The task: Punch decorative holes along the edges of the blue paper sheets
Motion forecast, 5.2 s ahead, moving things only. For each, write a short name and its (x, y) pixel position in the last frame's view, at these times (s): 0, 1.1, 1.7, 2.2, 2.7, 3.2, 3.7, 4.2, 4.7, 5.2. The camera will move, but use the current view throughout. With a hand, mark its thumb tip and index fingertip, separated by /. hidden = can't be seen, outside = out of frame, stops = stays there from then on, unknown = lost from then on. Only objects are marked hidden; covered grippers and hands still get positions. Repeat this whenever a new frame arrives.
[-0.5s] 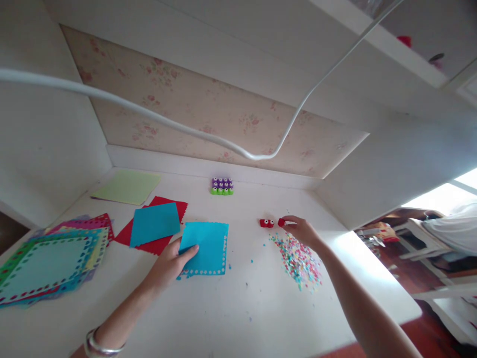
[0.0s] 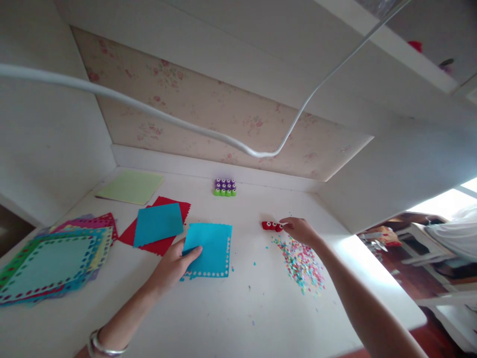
blue paper sheet with punched edges: (208, 250) (211, 252) (209, 250) (210, 250) (211, 252) (211, 253) (211, 253) (212, 258) stops
small green craft punch: (233, 193) (231, 192) (236, 207) (239, 234) (239, 239) (238, 241) (238, 241) (237, 242) (235, 244) (233, 243)
left hand: (204, 244)/(205, 234) (204, 245)/(207, 238) (202, 243)/(206, 236) (205, 242)/(207, 238) (205, 244)/(205, 241) (205, 245)/(206, 242) (205, 245)/(205, 246) (207, 250)/(209, 249) (208, 250)/(211, 245) (209, 250)/(212, 244)
right hand: (286, 226)/(277, 224) (237, 197)/(232, 188) (237, 204)/(237, 202) (243, 236)/(239, 229) (238, 243)/(234, 234) (237, 244)/(234, 235) (235, 246)/(234, 236) (234, 248)/(233, 237) (235, 244)/(232, 243) (234, 239)/(235, 249)

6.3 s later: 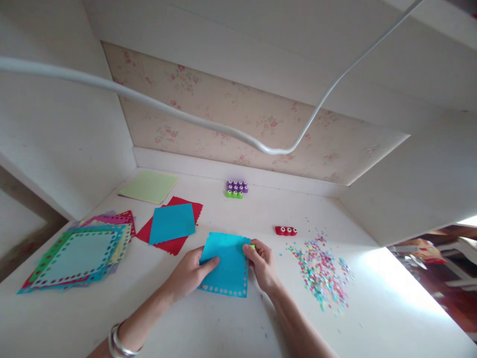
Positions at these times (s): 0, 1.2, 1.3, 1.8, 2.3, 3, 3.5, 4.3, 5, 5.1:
blue paper sheet with punched edges: (226, 264) (220, 254) (220, 254) (221, 254) (220, 255) (219, 253) (221, 253) stops
small green craft punch: (251, 248) (303, 229) (309, 229) (303, 222) (294, 225) stops
small green craft punch: (240, 196) (240, 196) (240, 196) (240, 196) (240, 196) (239, 195) (249, 221) (249, 241) stops
left hand: (223, 256)/(227, 249) (217, 248)/(217, 241) (218, 248)/(217, 240) (220, 249)/(218, 241) (217, 247)/(216, 243) (215, 246)/(218, 241) (215, 246)/(217, 240) (218, 247)/(219, 242) stops
right hand: (245, 245)/(248, 257) (303, 233)/(302, 223) (310, 232)/(310, 221) (301, 225)/(301, 223) (297, 217)/(296, 218) (243, 200)/(237, 191) (251, 215)/(247, 213) (251, 242)/(246, 234) stops

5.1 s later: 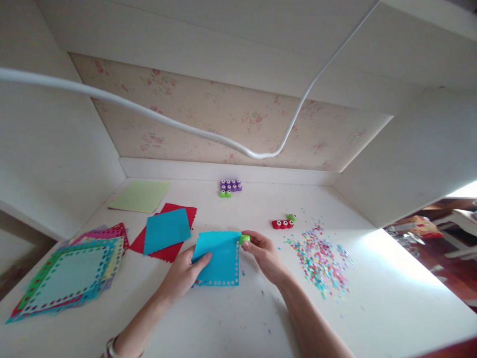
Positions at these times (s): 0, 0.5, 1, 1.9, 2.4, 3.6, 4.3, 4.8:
blue paper sheet with punched edges: (218, 259) (217, 260) (221, 262) (222, 264) (221, 265) (225, 275) stops
small green craft punch: (244, 240) (250, 244) (247, 256) (248, 253) (247, 254) stops
left hand: (213, 251)/(215, 245) (214, 254)/(214, 247) (214, 260)/(212, 257) (214, 258)/(212, 259) (215, 261)/(209, 264) (224, 285)/(225, 265) stops
right hand: (244, 243)/(242, 234) (248, 244)/(246, 241) (254, 258)/(249, 253) (254, 256)/(252, 249) (253, 256)/(250, 250) (251, 247)/(253, 248) (246, 255)/(253, 257) (246, 256)/(255, 258)

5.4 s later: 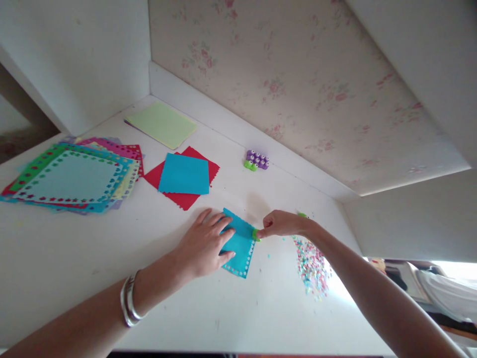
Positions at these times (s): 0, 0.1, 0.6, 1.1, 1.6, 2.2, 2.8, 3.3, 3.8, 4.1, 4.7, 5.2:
blue paper sheet with punched edges: (236, 243) (236, 243) (237, 242) (237, 242) (237, 243) (233, 237) stops
small green craft punch: (256, 235) (256, 236) (257, 235) (257, 234) (258, 234) (259, 242) (304, 242) (324, 220) (310, 215) (307, 214) (306, 216) (305, 218)
left hand: (236, 253)/(236, 234) (235, 253)/(236, 234) (235, 251)/(237, 233) (236, 251)/(238, 232) (237, 251)/(238, 232) (231, 244)/(234, 227) (231, 240)/(233, 225) (231, 240)/(233, 225) (230, 240)/(233, 225) (229, 239)/(233, 225) (230, 236)/(233, 224) (225, 230)/(231, 210)
right hand: (257, 237)/(273, 236) (256, 237)/(274, 234) (256, 238)/(272, 238) (255, 237)/(273, 240) (256, 238)/(270, 241) (262, 251)/(264, 234) (309, 249)/(303, 234) (332, 223)/(325, 219) (310, 214)/(305, 211) (305, 211)/(298, 209) (273, 184)/(266, 176) (261, 174)/(255, 168)

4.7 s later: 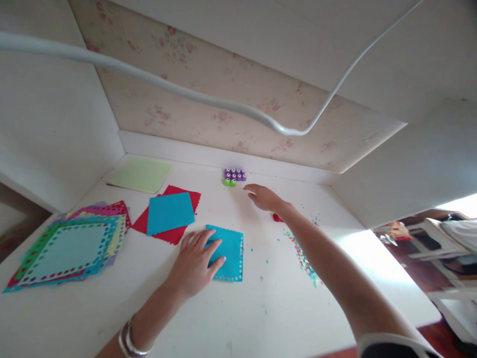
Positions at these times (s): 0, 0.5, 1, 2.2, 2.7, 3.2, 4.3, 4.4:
blue paper sheet with punched edges: (224, 253) (224, 253) (217, 255) (216, 269) (222, 274) (223, 275) (228, 279) (228, 280)
small green craft punch: (232, 183) (237, 188) (251, 223) (250, 233) (244, 237) (243, 239) (238, 244) (237, 244)
left hand: (220, 255)/(222, 243) (216, 250)/(217, 230) (207, 248)/(212, 226) (214, 244)/(212, 246) (219, 245)/(220, 241) (220, 247)/(221, 243) (232, 278)/(232, 260) (231, 278)/(233, 260)
right hand: (251, 193)/(244, 188) (239, 188)/(233, 184) (257, 223)/(254, 220) (255, 235)/(250, 227) (248, 239)/(243, 231) (246, 240)/(241, 235) (239, 243)/(238, 242) (238, 244)/(238, 243)

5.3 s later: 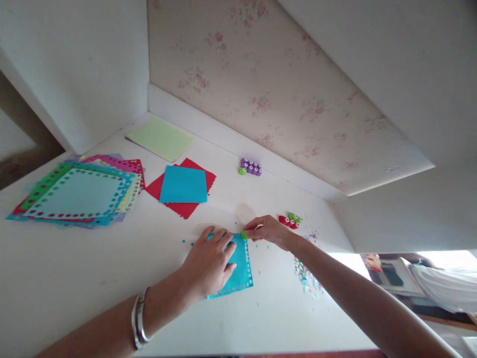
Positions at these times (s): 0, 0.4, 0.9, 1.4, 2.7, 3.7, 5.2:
blue paper sheet with punched edges: (230, 265) (230, 266) (228, 264) (229, 261) (230, 261) (216, 264) (241, 217)
small green craft punch: (244, 235) (246, 234) (257, 244) (265, 246) (289, 213) stops
small green craft punch: (242, 171) (242, 171) (242, 171) (242, 171) (242, 171) (245, 188) (269, 233)
left hand: (235, 263)/(239, 248) (236, 263)/(238, 248) (233, 260)/(237, 245) (233, 256)/(238, 245) (231, 256)/(238, 244) (216, 237)/(233, 226) (238, 227)/(231, 228)
right hand: (244, 235)/(244, 231) (245, 235)/(244, 231) (260, 243)/(256, 235) (267, 247)/(260, 246) (293, 206)/(288, 203) (248, 190)/(243, 186) (280, 237)/(273, 232)

